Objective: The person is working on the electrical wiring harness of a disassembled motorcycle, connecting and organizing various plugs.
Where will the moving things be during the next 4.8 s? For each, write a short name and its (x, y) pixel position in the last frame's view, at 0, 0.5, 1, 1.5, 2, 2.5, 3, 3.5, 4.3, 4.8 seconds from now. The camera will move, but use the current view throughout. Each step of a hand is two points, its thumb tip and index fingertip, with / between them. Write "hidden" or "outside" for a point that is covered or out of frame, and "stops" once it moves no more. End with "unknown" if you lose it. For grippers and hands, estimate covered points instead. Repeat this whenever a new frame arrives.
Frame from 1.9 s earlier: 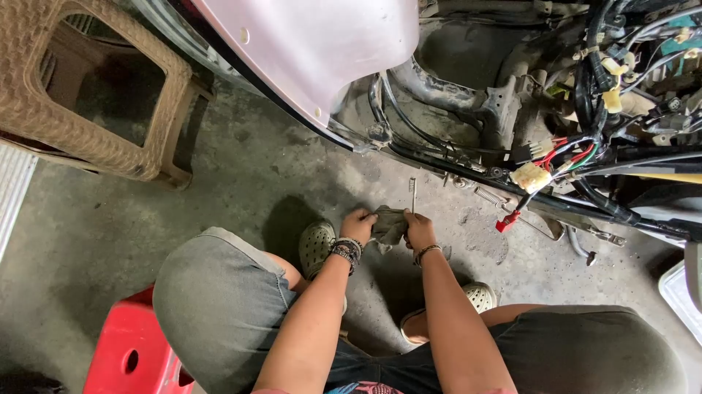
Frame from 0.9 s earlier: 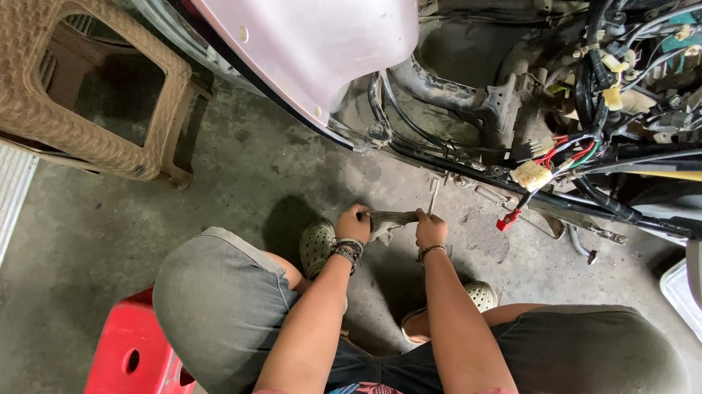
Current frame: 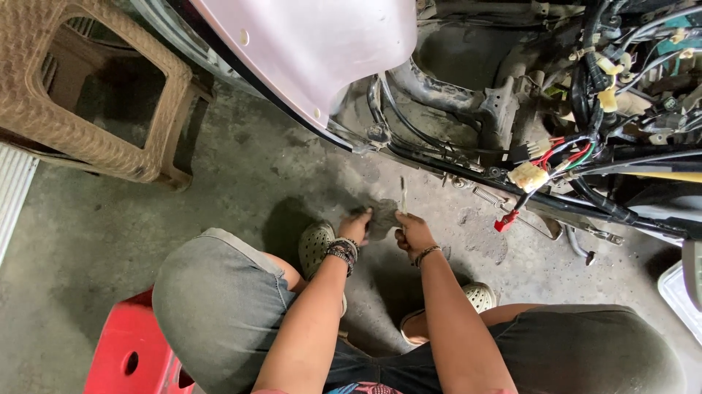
dirty grey rag: (382, 218) (383, 221) (377, 225) (359, 209) (357, 198) (355, 199) (373, 193) stops
pale toothbrush: (403, 199) (413, 204) (393, 212) (392, 199) (404, 200) (404, 205) (406, 184) (407, 142) (415, 132) (396, 141)
left hand: (371, 211)/(368, 220) (380, 224)/(376, 223) (374, 223)/(368, 223) (355, 209)/(349, 208) (340, 196)/(335, 196) (354, 194)/(338, 193) (400, 153)/(401, 132) (350, 147)/(350, 135) (384, 141)/(369, 136) (372, 149)/(363, 152)
right hand: (398, 215)/(396, 216) (402, 213)/(398, 220) (386, 229)/(391, 233) (401, 207)/(389, 213) (411, 208)/(403, 224) (416, 215)/(419, 221) (416, 197)/(422, 192) (426, 147)/(413, 146) (425, 146)/(422, 138) (406, 160)/(398, 147)

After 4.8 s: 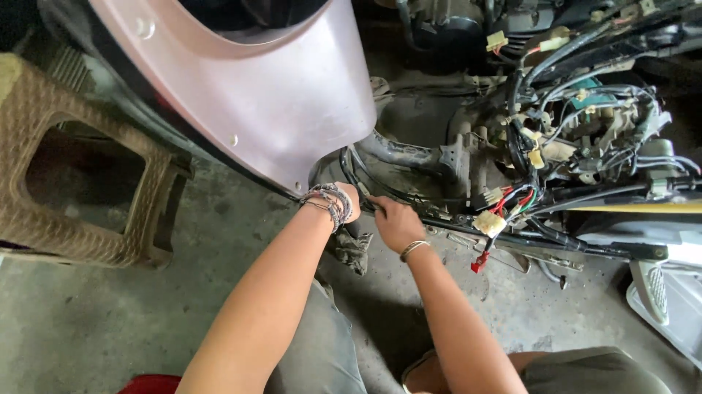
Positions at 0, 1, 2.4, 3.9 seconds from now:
right hand: (380, 214)/(371, 202) (390, 223)/(381, 210) (383, 214)/(376, 199) (387, 226)/(379, 209)

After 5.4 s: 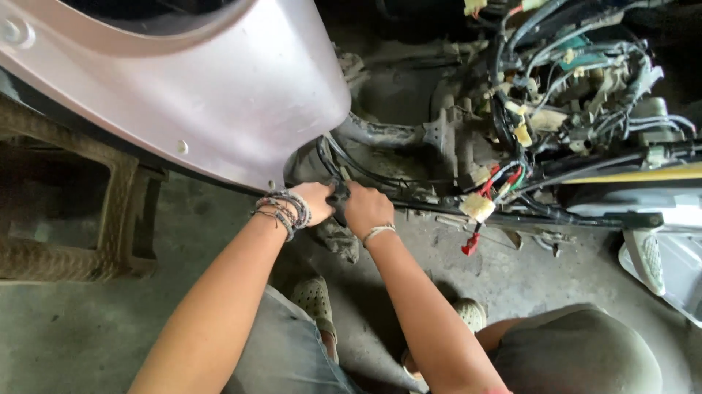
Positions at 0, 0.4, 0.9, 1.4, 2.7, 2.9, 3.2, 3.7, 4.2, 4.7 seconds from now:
pale toothbrush: (347, 180) (347, 182) (352, 179) (352, 185) (378, 283) (374, 238) (362, 192) (352, 191) stops
left hand: (331, 205)/(331, 193) (331, 200)/(329, 195) (328, 205)/(334, 185) (334, 200)/(326, 201) (335, 207)/(331, 195) (335, 204)/(334, 192) (334, 203)/(329, 196) (334, 209)/(328, 207) (334, 215)/(330, 202) (333, 215)/(336, 192)
right hand: (357, 199)/(349, 185) (359, 198)/(351, 187) (362, 195)/(355, 184) (365, 206)/(358, 192) (391, 290)/(383, 280) (380, 255)/(378, 238) (376, 213)/(365, 197) (363, 209)/(356, 197) (357, 200)/(352, 193) (364, 203)/(356, 192)

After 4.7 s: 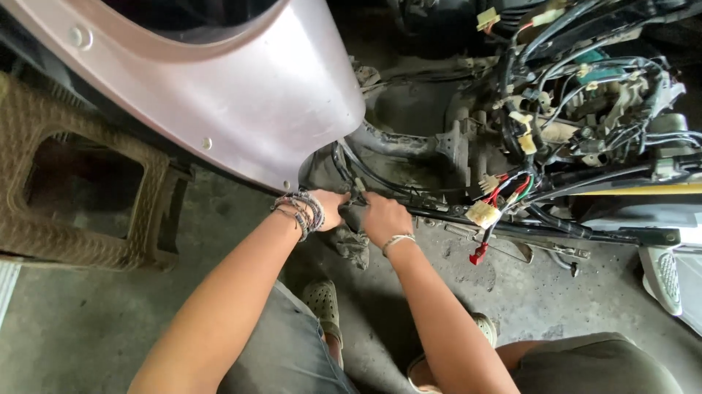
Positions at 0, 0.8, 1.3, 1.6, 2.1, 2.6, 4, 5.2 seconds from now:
pale toothbrush: (362, 190) (397, 205) (415, 208) (388, 200) (392, 202) (393, 201) (407, 199) (422, 228)
left hand: (343, 218)/(346, 196) (341, 213)/(346, 202) (385, 196)/(377, 202) (367, 190)/(355, 193) (353, 201)/(353, 196) (356, 200)/(354, 193) (353, 207)/(344, 206) (362, 211)/(343, 216)
right hand: (374, 207)/(367, 196) (404, 232)/(399, 216) (420, 240)/(415, 216) (396, 218)/(392, 215) (405, 219)/(399, 218) (406, 219)/(396, 215) (414, 224)/(409, 207) (431, 254)/(424, 239)

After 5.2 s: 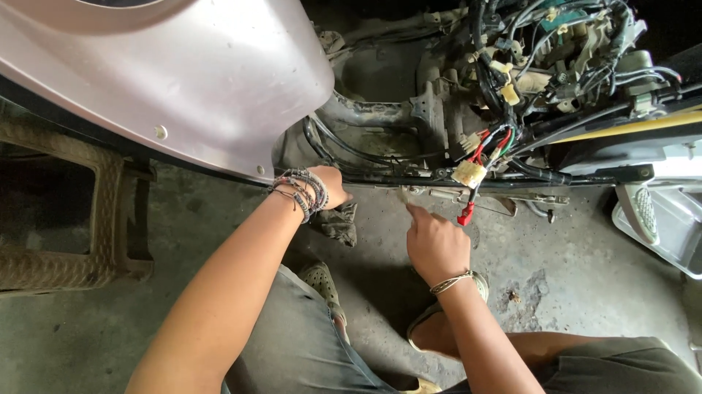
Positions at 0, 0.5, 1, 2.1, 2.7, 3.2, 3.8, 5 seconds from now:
pale toothbrush: (407, 201) (396, 181) (409, 185) (408, 220) (428, 217) (441, 203) (484, 223) (467, 205)
red plug on black wire: (465, 214) (465, 214) (465, 214) (465, 214) (465, 214) (465, 214) (448, 233) hidden
left hand: (345, 192)/(326, 199) (348, 195)/(328, 201) (335, 193)/(335, 180) (338, 190)/(342, 177) (400, 190)/(395, 177) (397, 186)/(393, 171) (429, 235)/(428, 212) (419, 221)/(427, 192)
right hand: (419, 227)/(410, 212) (401, 213)/(395, 188) (418, 218)/(411, 193) (402, 244)/(406, 225) (418, 235)/(426, 219) (437, 229)/(438, 202) (485, 251)/(484, 225) (459, 235)/(462, 214)

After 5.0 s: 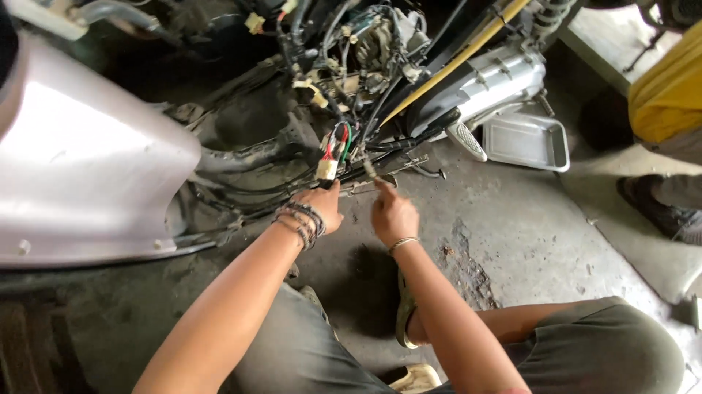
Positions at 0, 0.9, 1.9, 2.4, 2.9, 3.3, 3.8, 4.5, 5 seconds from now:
pale toothbrush: (373, 175) (400, 161) (423, 159) (417, 157) (413, 159) (427, 135) (416, 138) (435, 162) (412, 136)
left hand: (335, 211)/(332, 182) (363, 216)/(362, 196) (366, 206)/(368, 194) (365, 208)/(368, 194) (380, 192)/(387, 168) (388, 167)/(392, 134) (384, 170)/(391, 131) (376, 176)/(379, 138) (379, 187)/(391, 157)
right hand: (379, 203)/(374, 184) (402, 192)/(403, 166) (418, 180)/(427, 155) (417, 179)/(418, 156) (420, 170)/(418, 177) (434, 155)/(431, 160) (422, 155)/(426, 166) (439, 173)/(436, 173) (418, 145)/(421, 149)

